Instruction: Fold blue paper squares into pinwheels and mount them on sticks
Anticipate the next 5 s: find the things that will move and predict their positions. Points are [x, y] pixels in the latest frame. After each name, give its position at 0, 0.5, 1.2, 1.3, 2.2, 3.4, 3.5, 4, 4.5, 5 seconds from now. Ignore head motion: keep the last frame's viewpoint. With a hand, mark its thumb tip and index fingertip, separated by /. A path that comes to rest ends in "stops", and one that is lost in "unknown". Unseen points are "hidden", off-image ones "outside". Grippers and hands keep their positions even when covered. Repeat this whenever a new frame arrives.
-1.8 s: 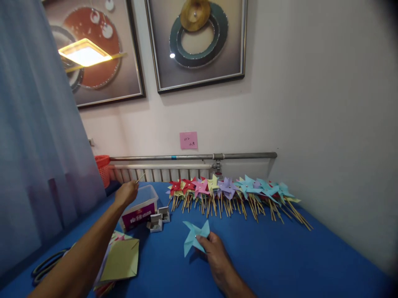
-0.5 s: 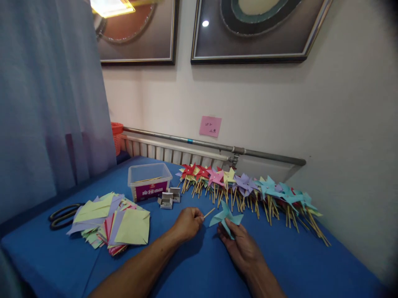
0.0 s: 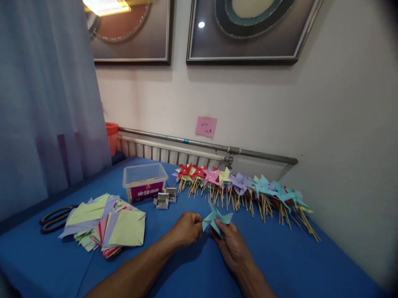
light blue paper pinwheel: [216, 219] [216, 219] [216, 219] [216, 220] [216, 219] [216, 218] [216, 219] [217, 219] [226, 215] [234, 216]
thin wooden stick: [203, 222] hidden hidden hidden hidden hidden hidden hidden [211, 225] [215, 227]
left hand: [205, 226]/[203, 230] [201, 227]/[203, 230] [202, 227]/[202, 231] [202, 227]/[203, 231] [204, 226]/[203, 232] [204, 226]/[202, 233] [203, 227]/[202, 233] [206, 226]/[204, 233] [204, 229]/[204, 232] [199, 232]/[201, 236]
right hand: [212, 219]/[216, 219] [212, 218]/[214, 219] [212, 218]/[214, 219] [212, 218]/[214, 218] [212, 216]/[214, 217] [212, 217]/[215, 216] [213, 217]/[215, 216] [213, 217]/[216, 215] [222, 214]/[225, 214] [227, 214]/[232, 214]

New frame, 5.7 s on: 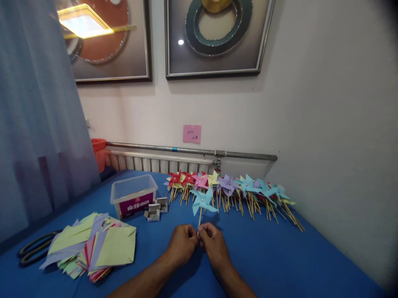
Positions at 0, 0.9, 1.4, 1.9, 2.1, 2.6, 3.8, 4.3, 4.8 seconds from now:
light blue paper pinwheel: [203, 200] [204, 199] [217, 183] stops
thin wooden stick: [200, 219] [204, 219] [218, 197] stops
stack of colored paper squares: [104, 247] [104, 247] [104, 247] [104, 247] [104, 247] [104, 247] [104, 247] [103, 239] [105, 238]
left hand: [198, 235]/[195, 240] [197, 242]/[199, 247] [200, 248]/[203, 251] [200, 248]/[203, 252] [200, 248]/[203, 251] [200, 243]/[202, 241] [76, 278]/[85, 260] [72, 271]/[82, 259] [84, 263]/[95, 254]
right hand: [197, 225]/[197, 233] [204, 226]/[202, 230] [220, 202]/[217, 207] [219, 201]/[217, 205] [220, 202]/[218, 204] [198, 236]/[195, 235] [97, 280]/[104, 242] [113, 252]/[110, 251] [118, 242]/[114, 244]

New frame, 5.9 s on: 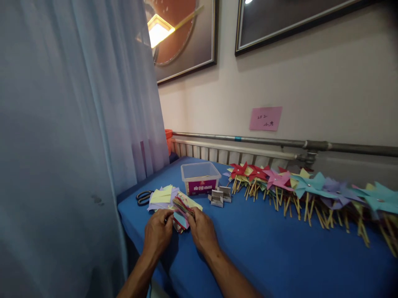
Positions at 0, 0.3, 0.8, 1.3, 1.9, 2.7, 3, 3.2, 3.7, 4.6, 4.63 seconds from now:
light blue paper square: [180, 219] [181, 221] [180, 220] [179, 218] [179, 216] [159, 206] [197, 197] [242, 205] [281, 239] [267, 235] [267, 235]
lavender paper square: hidden hidden hidden hidden hidden hidden [192, 194] [229, 201] [257, 232] [247, 235] [246, 236]
stack of colored paper squares: [182, 206] [182, 205] [182, 205] [182, 205] [182, 204] [180, 207] [182, 210] [182, 210] [182, 210] [171, 208] [172, 208]
left hand: [169, 215]/[175, 214] [171, 219]/[175, 221] [170, 217]/[175, 215] [172, 212]/[176, 212] [171, 214]/[178, 211] [149, 200]/[149, 198] [186, 190]/[187, 193] [219, 194]/[214, 199] [248, 216]/[239, 220] [202, 213]/[203, 207] [209, 215]/[208, 208]
right hand: [188, 213]/[186, 214] [188, 212]/[185, 214] [188, 213]/[186, 214] [188, 213]/[186, 213] [188, 216]/[183, 208] [186, 223]/[182, 216] [198, 222]/[198, 205] [239, 220]/[240, 206] [271, 227]/[265, 232] [260, 230]/[256, 234] [259, 230]/[255, 232]

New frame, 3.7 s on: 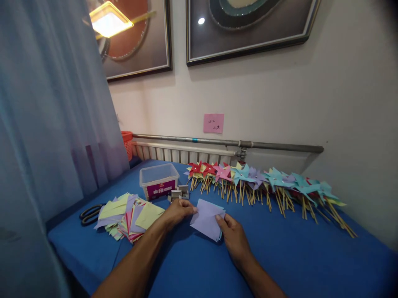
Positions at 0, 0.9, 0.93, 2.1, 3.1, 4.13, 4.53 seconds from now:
light blue paper square: [221, 220] [212, 220] [212, 220] [211, 214] [219, 213] stops
lavender paper square: [207, 219] [199, 224] [198, 225] [148, 213] stops
stack of colored paper squares: [138, 217] [123, 217] [123, 217] [130, 217] stops
left hand: [198, 207]/[193, 213] [160, 214]/[161, 208] [166, 215]/[166, 208] [202, 208]/[197, 209] [217, 210]/[210, 211] [208, 210]/[216, 213] [210, 212]/[214, 210]
right hand: [214, 213]/[211, 218] [206, 217]/[205, 221] [205, 218]/[204, 220] [218, 208]/[213, 211] [220, 208]/[216, 205] unknown

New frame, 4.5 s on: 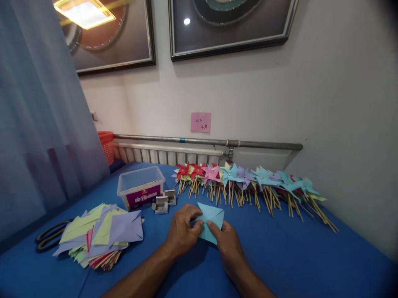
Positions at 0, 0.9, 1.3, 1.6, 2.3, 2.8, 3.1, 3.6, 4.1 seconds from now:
light blue paper square: [210, 223] [204, 225] [204, 227] stops
left hand: [198, 220]/[203, 216] [204, 220]/[193, 223] stops

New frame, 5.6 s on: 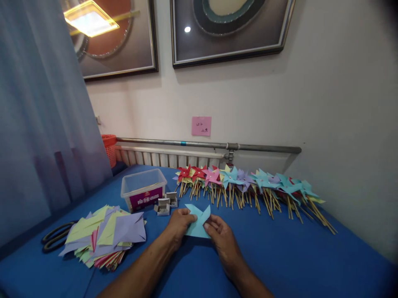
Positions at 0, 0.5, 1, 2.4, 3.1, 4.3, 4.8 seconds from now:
left hand: [199, 217]/[193, 218] [204, 221]/[196, 222] [205, 223]/[197, 223] [200, 217]/[194, 218] [201, 217]/[196, 217] [205, 220]/[199, 221] [207, 224]/[199, 225]
right hand: [203, 221]/[201, 214] [207, 217]/[205, 219] [203, 221]/[209, 213] [205, 223]/[209, 207] [204, 222]/[201, 228] [205, 218]/[205, 215] [203, 222]/[207, 216]

